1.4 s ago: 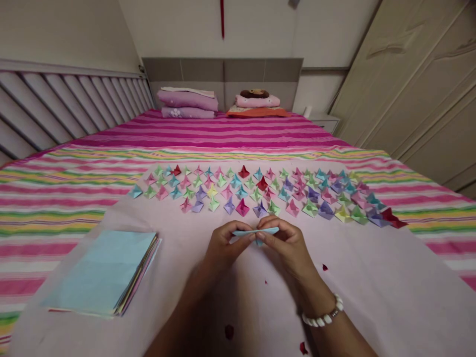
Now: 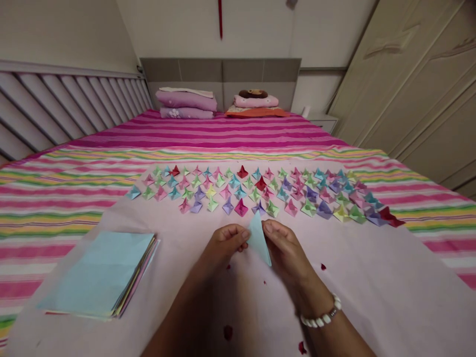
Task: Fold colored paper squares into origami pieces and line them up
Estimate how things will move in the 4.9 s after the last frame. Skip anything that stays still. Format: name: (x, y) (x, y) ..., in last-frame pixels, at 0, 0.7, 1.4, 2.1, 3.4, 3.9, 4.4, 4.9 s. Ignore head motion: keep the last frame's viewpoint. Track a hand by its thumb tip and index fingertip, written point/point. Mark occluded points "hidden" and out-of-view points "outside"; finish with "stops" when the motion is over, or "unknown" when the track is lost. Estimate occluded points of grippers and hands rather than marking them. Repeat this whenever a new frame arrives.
left hand: (251, 231)/(246, 243) (250, 228)/(244, 242) (249, 229)/(242, 243) (248, 229)/(242, 243) (255, 232)/(253, 223) (254, 237)/(255, 221) (244, 222)/(255, 225) (247, 227)/(245, 218)
right hand: (263, 226)/(256, 235) (261, 234)/(256, 237) (261, 234)/(255, 237) (261, 232)/(257, 236) (258, 228)/(260, 229) (259, 234)/(254, 227) (260, 235)/(254, 229) (261, 226)/(254, 215)

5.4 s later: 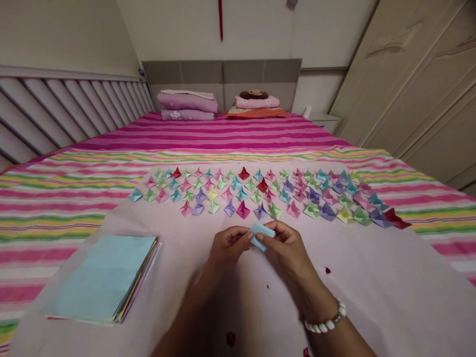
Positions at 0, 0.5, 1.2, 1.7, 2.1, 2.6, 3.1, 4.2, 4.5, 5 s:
light blue folded origami paper: (261, 234) (263, 240) (260, 224) (254, 230) (252, 232) (254, 237) (252, 233) (254, 238) (253, 233) (252, 231)
left hand: (255, 234)/(254, 234) (266, 250)/(258, 256) (256, 237)/(245, 229) (250, 234)/(246, 227) (253, 235)/(252, 224) (253, 238)/(257, 230) (251, 234)/(252, 228) (251, 235)/(252, 234) (256, 238)/(248, 231) (247, 227)/(237, 207)
right hand: (257, 234)/(262, 232) (263, 227)/(267, 237) (258, 229)/(265, 241) (252, 235)/(258, 243) (251, 236)/(258, 247) (252, 236)/(255, 245) (254, 235)/(255, 228) (261, 241)/(257, 239) (260, 236)/(257, 220) (260, 233)/(259, 212)

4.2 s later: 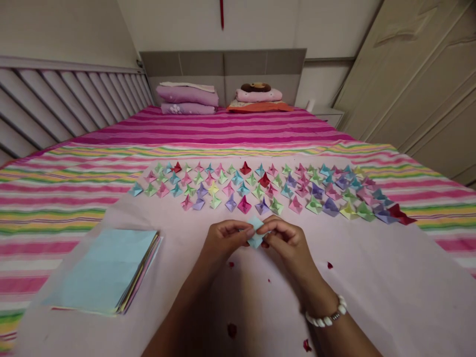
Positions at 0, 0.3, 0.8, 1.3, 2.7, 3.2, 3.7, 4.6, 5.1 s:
light blue folded origami paper: (256, 232) (255, 227) (254, 225) (250, 220) (255, 228) (260, 236) (254, 232) (254, 224) (257, 223)
left hand: (253, 229)/(253, 229) (258, 232)/(249, 225) (248, 222)/(238, 202) (251, 223)/(254, 227) (257, 227)/(256, 229) (254, 231)/(261, 226) (261, 234)/(257, 225) stops
right hand: (263, 235)/(259, 234) (262, 231)/(259, 215) (262, 227)/(261, 206) (273, 219)/(264, 206) (259, 233)/(260, 228) (265, 232)/(266, 226) (263, 226)/(260, 223) (263, 225)/(263, 228) (266, 222)/(269, 226)

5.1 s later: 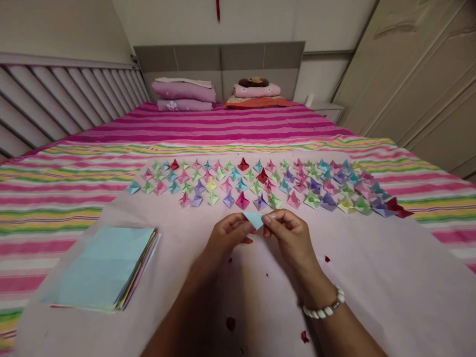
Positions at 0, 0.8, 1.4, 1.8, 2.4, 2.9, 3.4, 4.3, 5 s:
light blue folded origami paper: (254, 219) (258, 228) (257, 228) (255, 229) (256, 223) (254, 229) (257, 228) (252, 232) (250, 231)
left hand: (254, 221)/(255, 221) (252, 226)/(258, 228) (252, 225)/(253, 228) (252, 223)/(249, 224) (259, 229)/(255, 218) (254, 229)/(254, 221) (249, 237)/(264, 228) (255, 224)/(253, 226) (251, 222)/(249, 229)
right hand: (264, 217)/(266, 222) (261, 222)/(260, 226) (261, 222)/(261, 227) (258, 226)/(256, 222) (256, 227)/(252, 224) (256, 228)/(254, 223) (259, 225)/(257, 224) (253, 229)/(254, 228) (246, 238)/(254, 241)

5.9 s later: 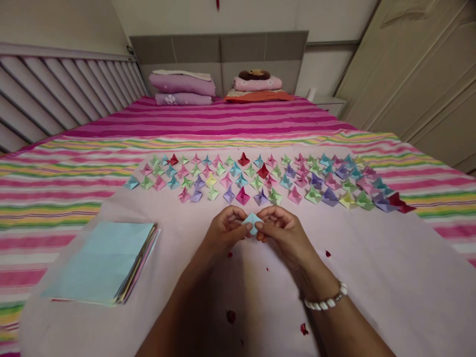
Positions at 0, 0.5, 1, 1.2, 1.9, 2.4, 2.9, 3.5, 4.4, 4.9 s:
light blue folded origami paper: (252, 222) (251, 224) (251, 224) (253, 226) (254, 223) (253, 219) (254, 220) (255, 220) (252, 212) (253, 232)
left hand: (256, 224)/(245, 221) (257, 226)/(250, 222) (256, 225)/(250, 225) (257, 225)/(253, 224) (255, 222)/(254, 225) (261, 229)/(246, 218) (257, 223)/(254, 227) (256, 222)/(256, 226) (252, 217)/(252, 218) (254, 227)/(256, 232)
right hand: (254, 224)/(259, 218) (254, 226)/(256, 219) (252, 227)/(255, 222) (254, 226)/(257, 222) (260, 225)/(260, 221) (254, 223)/(256, 217) (254, 222)/(257, 220) (256, 223)/(261, 217) (260, 221)/(261, 200) (258, 230)/(257, 224)

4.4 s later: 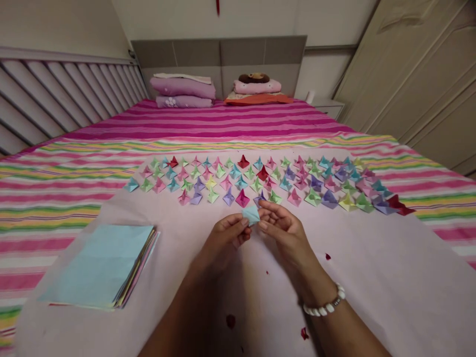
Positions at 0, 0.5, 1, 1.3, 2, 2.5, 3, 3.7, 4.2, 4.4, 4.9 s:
light blue folded origami paper: (251, 215) (253, 235) (253, 224) (251, 226) (256, 230) (253, 226) stops
left hand: (252, 220)/(252, 221) (254, 230)/(256, 235) (246, 216)/(251, 217) (254, 224)/(253, 226) (254, 228)/(255, 225) (257, 227)/(243, 226) (261, 228)/(246, 222) (251, 221)/(250, 221) (251, 223)/(248, 220) (249, 219)/(250, 220) (254, 223)/(248, 221)
right hand: (259, 224)/(260, 203) (258, 233)/(257, 227) (260, 221)/(263, 223) (255, 227)/(258, 223) (261, 228)/(264, 224) (258, 228)/(260, 228) (257, 227)/(257, 218) (260, 221)/(259, 218) (259, 220)/(258, 219) stops

